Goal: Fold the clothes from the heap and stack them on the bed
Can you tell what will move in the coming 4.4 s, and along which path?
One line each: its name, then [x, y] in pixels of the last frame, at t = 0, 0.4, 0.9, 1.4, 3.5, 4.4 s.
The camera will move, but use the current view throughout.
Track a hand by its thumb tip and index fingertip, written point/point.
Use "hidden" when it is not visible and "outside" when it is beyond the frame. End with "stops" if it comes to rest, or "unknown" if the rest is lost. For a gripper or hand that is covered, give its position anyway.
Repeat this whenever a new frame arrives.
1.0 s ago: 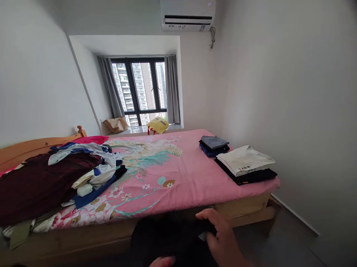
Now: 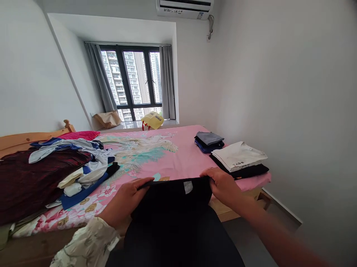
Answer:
black shorts: [174, 204] [129, 203] [147, 193] [152, 200] [156, 224] [165, 182]
left hand: [148, 186]/[154, 179] [135, 161]/[143, 156] [148, 151]/[156, 148] [156, 158]/[164, 156] [153, 193]/[159, 188] [127, 166]/[138, 163]
right hand: [216, 181]/[203, 177] [198, 172]/[195, 170] [148, 241]/[155, 193] [176, 228]/[165, 207] [181, 216]/[185, 221] [206, 148]/[201, 148]

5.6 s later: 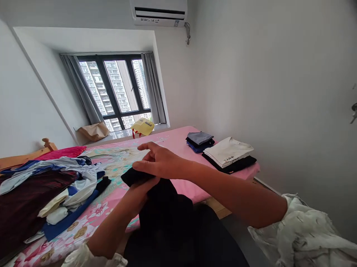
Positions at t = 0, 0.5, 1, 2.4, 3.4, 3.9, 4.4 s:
black shorts: [159, 200] [142, 210] [147, 224] [172, 233] [173, 220] [172, 199] [166, 187]
left hand: [159, 176]/[159, 169] [112, 189]/[131, 188] [105, 199]/[110, 198] [174, 193]/[178, 202] [139, 226]/[131, 231] [134, 194]/[131, 194] [125, 171]/[134, 167]

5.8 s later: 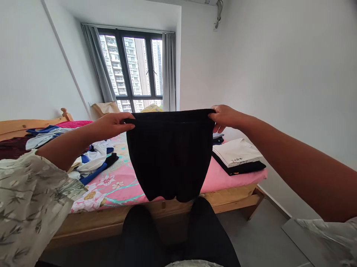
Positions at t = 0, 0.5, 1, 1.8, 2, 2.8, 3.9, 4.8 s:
black shorts: [170, 156] [168, 152] [158, 156] [160, 175] [160, 175] [160, 177] hidden hidden
left hand: [135, 128]/[135, 126] [122, 111]/[123, 109] [138, 114]/[127, 112] [147, 214]/[138, 209] [148, 208]/[144, 214] [153, 205]/[151, 205] unknown
right hand: [208, 119]/[207, 118] [213, 108]/[219, 114] [191, 116]/[192, 117] [200, 190]/[201, 183] [196, 189]/[197, 184] [195, 187]/[195, 182] unknown

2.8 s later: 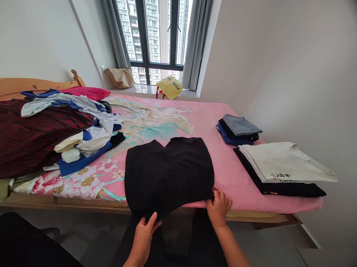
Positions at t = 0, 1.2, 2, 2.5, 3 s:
black shorts: [168, 177] hidden hidden [204, 242] [192, 189]

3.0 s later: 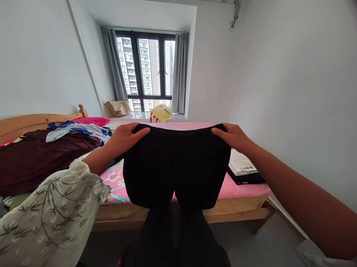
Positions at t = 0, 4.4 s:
black shorts: [176, 165] [182, 218]
left hand: [150, 131]/[144, 136] [180, 229]/[180, 209]
right hand: [212, 130]/[214, 134] [185, 227]/[184, 215]

